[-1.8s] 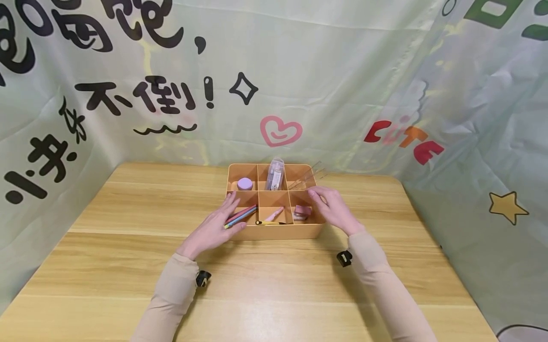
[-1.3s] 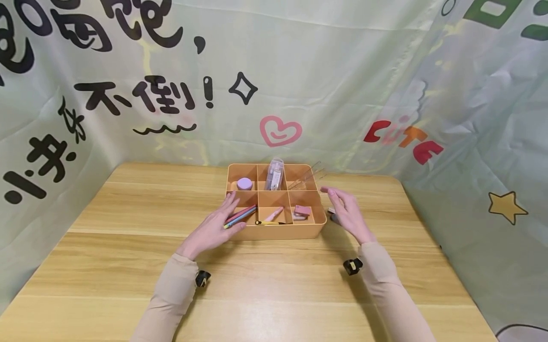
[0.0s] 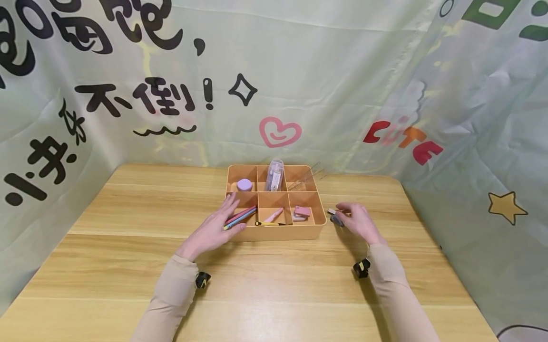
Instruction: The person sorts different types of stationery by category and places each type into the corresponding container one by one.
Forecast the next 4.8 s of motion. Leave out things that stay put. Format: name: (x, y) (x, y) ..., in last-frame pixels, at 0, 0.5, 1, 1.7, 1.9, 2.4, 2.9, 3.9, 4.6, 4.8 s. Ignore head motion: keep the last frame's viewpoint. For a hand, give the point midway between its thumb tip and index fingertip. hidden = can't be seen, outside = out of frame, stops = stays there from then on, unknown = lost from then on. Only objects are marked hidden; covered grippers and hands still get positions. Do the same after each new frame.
small white eraser: (332, 211) (331, 211) (331, 211) (332, 211) (332, 211) (332, 211) (334, 210) (338, 199) (330, 196) (326, 196)
right hand: (342, 209) (339, 211) (339, 211) (340, 212) (341, 212) (341, 212) (342, 210) (346, 200) (337, 197) (333, 197)

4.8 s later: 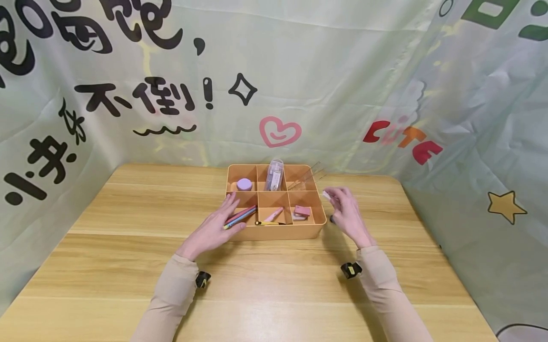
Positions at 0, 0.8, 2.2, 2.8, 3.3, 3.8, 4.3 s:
small white eraser: (326, 196) (308, 202) (298, 219) (296, 218) hidden hidden hidden
right hand: (333, 196) (317, 205) (302, 219) (304, 220) (305, 221) (303, 220) (302, 208)

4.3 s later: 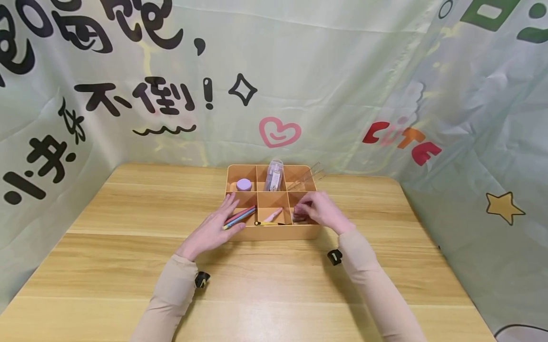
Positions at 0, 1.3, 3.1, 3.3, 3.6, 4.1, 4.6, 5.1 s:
gray eraser: hidden (336, 220) (338, 220) (339, 219) (342, 215) (343, 211) (332, 196) (315, 196)
right hand: (302, 208) (336, 221) (341, 220) (342, 219) (345, 215) (348, 207) (336, 193) (312, 197)

